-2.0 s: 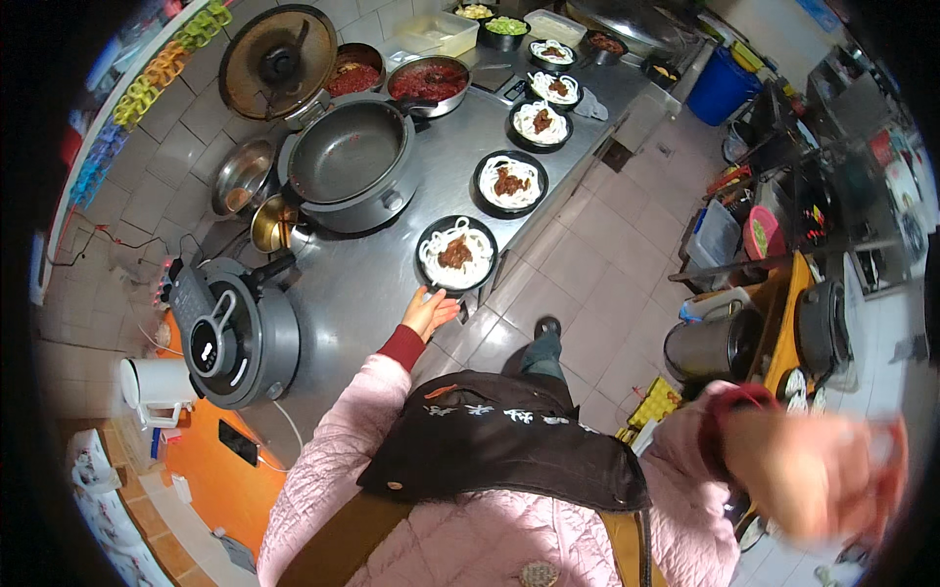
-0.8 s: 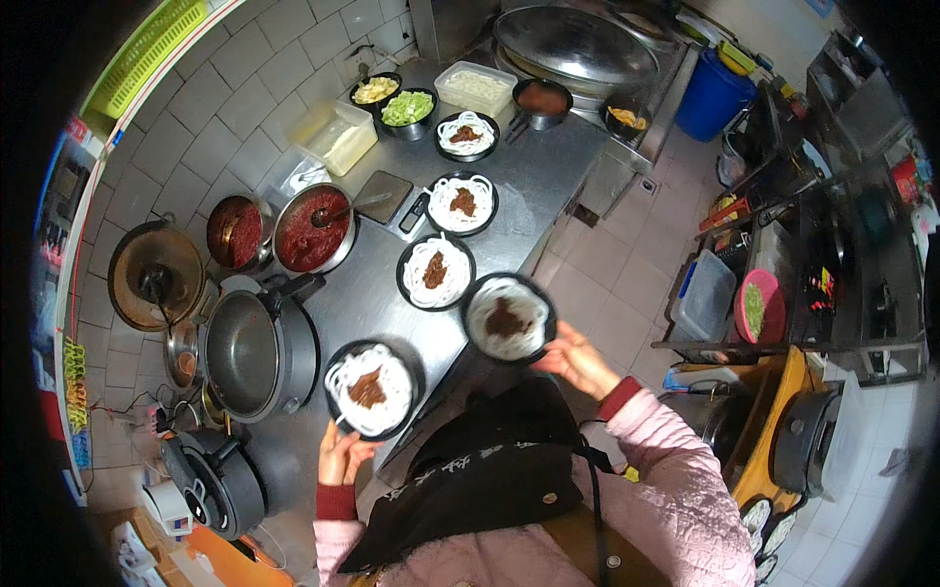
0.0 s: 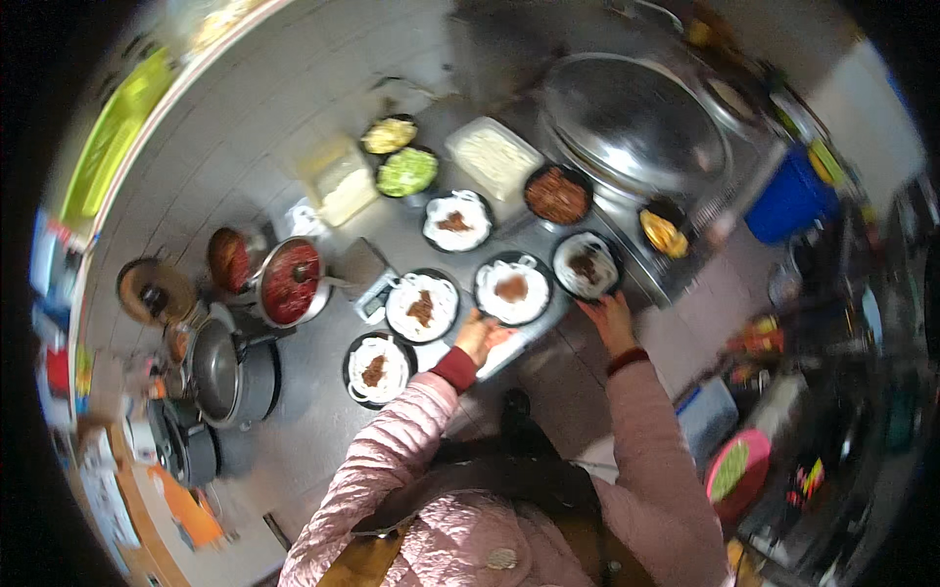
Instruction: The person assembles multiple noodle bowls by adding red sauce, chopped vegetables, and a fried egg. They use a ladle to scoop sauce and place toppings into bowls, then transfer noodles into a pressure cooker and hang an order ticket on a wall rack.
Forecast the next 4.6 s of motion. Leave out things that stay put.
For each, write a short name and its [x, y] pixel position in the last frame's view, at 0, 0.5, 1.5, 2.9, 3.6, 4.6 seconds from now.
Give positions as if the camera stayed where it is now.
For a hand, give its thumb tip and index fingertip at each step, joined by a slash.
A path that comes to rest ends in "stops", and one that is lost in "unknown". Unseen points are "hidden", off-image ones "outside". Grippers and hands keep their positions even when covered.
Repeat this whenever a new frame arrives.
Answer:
white paper order ticket: hidden hidden hidden [94, 452] [144, 485] [178, 508]
left hand: [491, 321]/[478, 311] [462, 343]/[472, 336] unknown
right hand: [601, 294]/[607, 282] [588, 283]/[582, 280] [210, 466]/[215, 465] [97, 460]/[90, 438] [168, 501]/[166, 491] [204, 531]/[199, 528]

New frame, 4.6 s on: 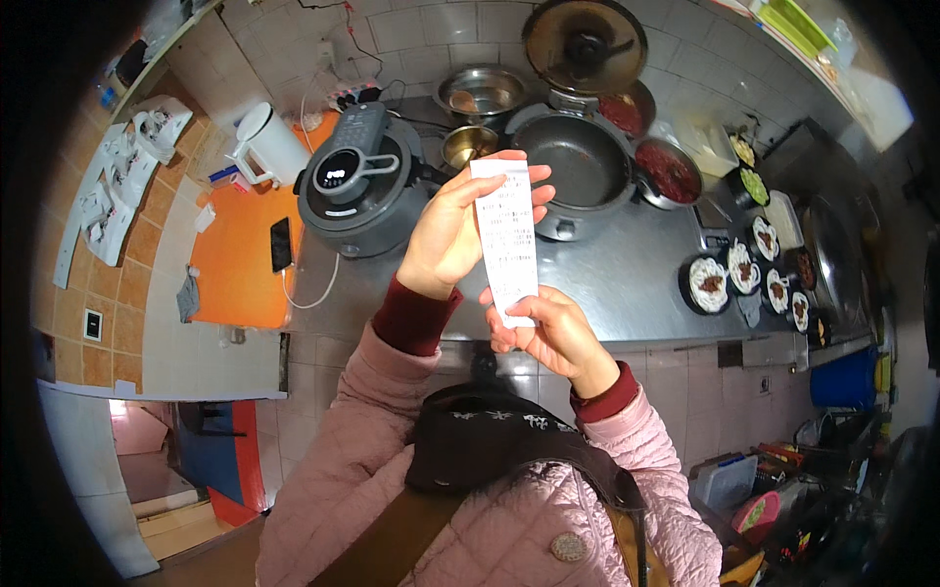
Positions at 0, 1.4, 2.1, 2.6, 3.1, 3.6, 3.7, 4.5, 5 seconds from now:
white paper order ticket: [507, 242] [635, 369] [600, 346] [576, 341] [572, 339] [562, 338] [557, 336] [535, 336] [531, 345]
left hand: [497, 177]/[517, 157] [654, 297]/[675, 294] [588, 253]/[651, 277] [580, 250]/[626, 272] [572, 237]/[627, 256] [566, 255]/[597, 257] [563, 265]/[590, 265] [544, 283]/[567, 284] [551, 293]/[572, 301]
right hand: [516, 308]/[484, 298] [617, 410]/[588, 394] [579, 397]/[553, 378] [558, 397]/[525, 371] [550, 398]/[517, 370] [541, 390]/[511, 365] [537, 389]/[508, 365] [513, 384]/[487, 360] [503, 375]/[480, 359]

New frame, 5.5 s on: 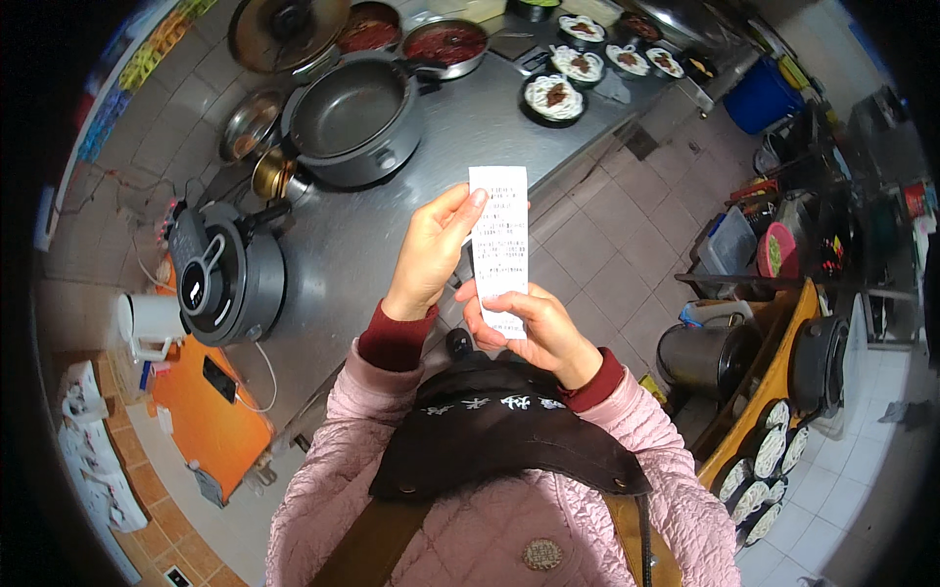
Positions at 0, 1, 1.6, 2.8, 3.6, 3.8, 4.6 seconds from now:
black bowl of noodles with meat sauce: [577, 65] [577, 65] [577, 65] [577, 65] [571, 70] [574, 68] [591, 6]
white paper order ticket: [499, 251] [758, 285] [773, 270] [743, 207] [691, 70] [677, 53] [606, 21]
left hand: [481, 193]/[506, 192] [770, 249]/[767, 257] [788, 244]/[783, 258] [634, 168]/[635, 171] [566, 101]/[564, 103] [570, 101]/[562, 102] [577, 31]/[581, 42]
right hand: [495, 298]/[460, 296] [742, 305]/[724, 284] [761, 277]/[745, 257] [733, 221]/[716, 210] [690, 83]/[678, 80] [680, 65]/[669, 64] [609, 27]/[603, 32]

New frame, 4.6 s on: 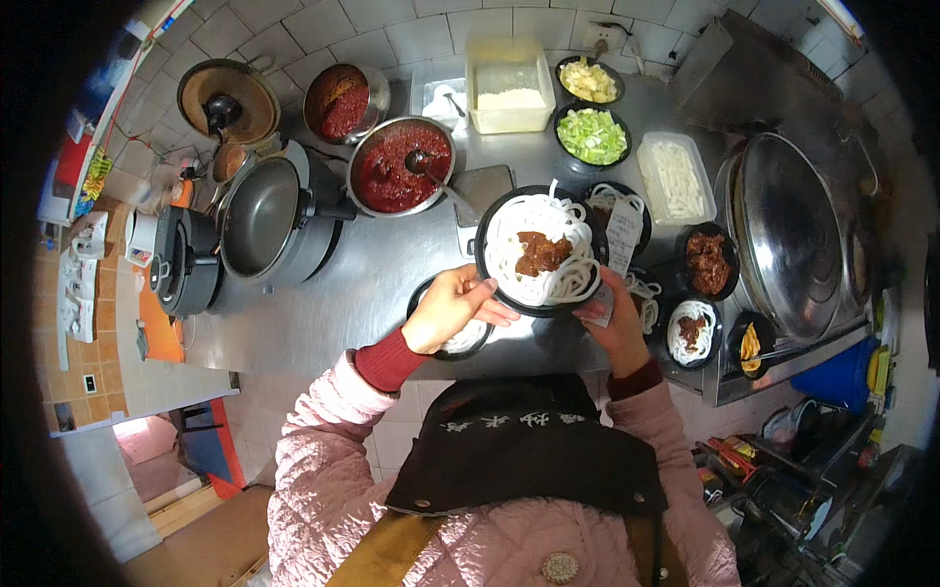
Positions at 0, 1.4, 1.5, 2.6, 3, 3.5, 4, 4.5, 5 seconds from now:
black bowl of noodles with meat sauce: [540, 251] [549, 150] [549, 150] [547, 126] [546, 138] [546, 146] [541, 127] [536, 128] [544, 145]
white paper order ticket: [617, 252] [613, 179] [613, 179] [608, 153] [609, 166] [607, 174] [603, 153] [599, 153] [610, 168]
small metal spoon: hidden [494, 102] [496, 104] [491, 99] [493, 92] [498, 110] [481, 90] [464, 96] [465, 94]
left hand: [495, 275]/[504, 287] [475, 100]/[480, 101] [476, 101]/[481, 102] [442, 91]/[454, 93] [459, 89]/[466, 91] [459, 103]/[468, 105] [434, 84]/[447, 86] [411, 94]/[423, 92] [430, 95]/[437, 97]
right hand: [607, 266]/[595, 267] [587, 193]/[582, 196] [587, 192]/[583, 195] [583, 161]/[580, 166] [583, 177]/[582, 183] [579, 191]/[576, 193] [577, 162]/[577, 167] [575, 161]/[574, 167] [588, 178]/[584, 181]

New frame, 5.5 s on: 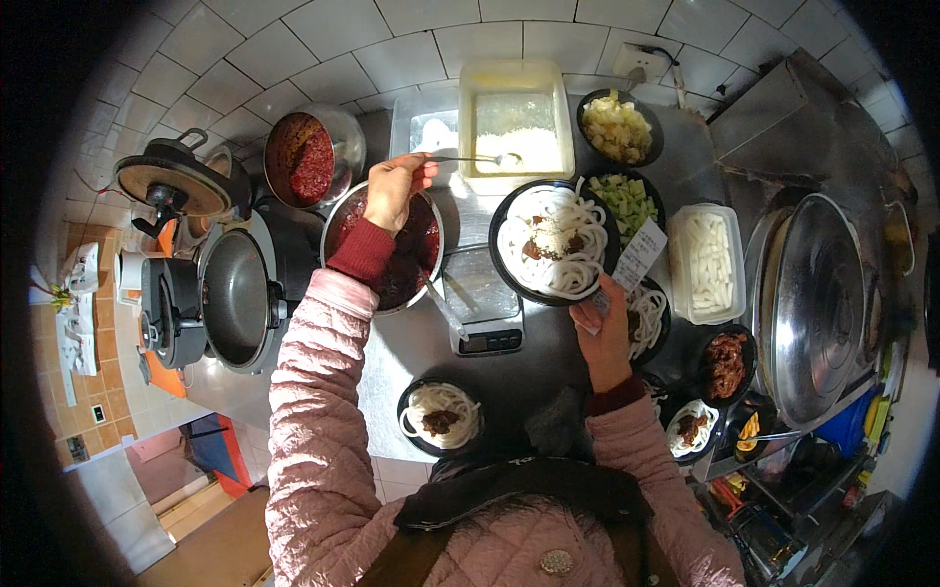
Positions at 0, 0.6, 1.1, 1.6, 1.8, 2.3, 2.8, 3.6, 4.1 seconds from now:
black bowl of noodles with meat sauce: [552, 242] [537, 231] [542, 234] [537, 233] [530, 228] [518, 221] [512, 238] [434, 316] [408, 394]
white paper order ticket: [633, 264] [619, 251] [624, 254] [621, 254] [614, 248] [605, 240] [605, 255] [561, 317] [522, 381]
small metal spoon: [467, 158] [395, 156] [400, 172] [396, 159] [389, 158] [411, 197] [427, 166] [431, 157] [431, 157]
left hand: [416, 157]/[428, 155] [353, 167]/[366, 161] [362, 181]/[373, 178] [342, 180]/[354, 175] [333, 182]/[346, 174] [342, 233]/[357, 214] [418, 193]/[424, 181] [325, 304]/[374, 288] [326, 404]/[356, 365]
right hand: [603, 278]/[598, 277] [587, 266]/[589, 266] [595, 271]/[587, 264] [592, 269]/[586, 264] [584, 265]/[585, 264] [574, 255]/[569, 253] [571, 278]/[568, 287] [520, 356]/[506, 367] [489, 425]/[475, 428]

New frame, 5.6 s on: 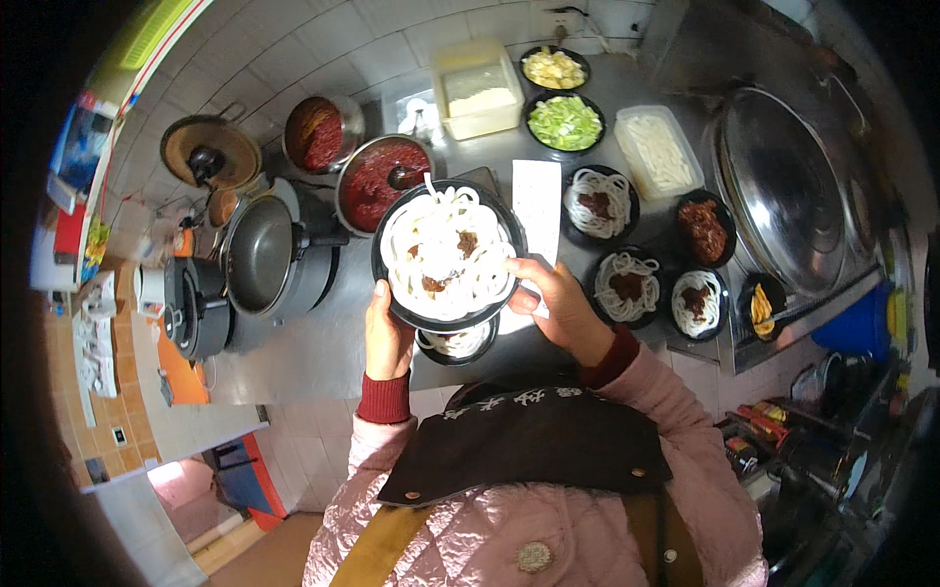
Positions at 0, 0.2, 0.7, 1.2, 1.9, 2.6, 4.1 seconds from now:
black bowl of noodles with meat sauce: [446, 255] [498, 261] [626, 271] [624, 227] [615, 204] [599, 183] [591, 190]
white paper order ticket: [535, 229] [591, 245] [705, 294] [699, 254] [689, 227] [670, 201] [662, 213]
handful of chopped green vegetables: hidden hidden hidden [565, 121] [563, 110] [616, 140] [598, 174]
left hand: [378, 282]/[404, 261] [421, 271]/[447, 278] [551, 147]/[553, 113] [573, 138]/[575, 117] [565, 116]/[575, 106] [628, 157]/[640, 145] [554, 121]/[553, 120]
right hand: [515, 265]/[507, 268] [564, 277]/[557, 278] [672, 311]/[665, 311] [667, 269]/[661, 270] [659, 240]/[651, 241] [641, 213]/[637, 218] [633, 224]/[628, 229]

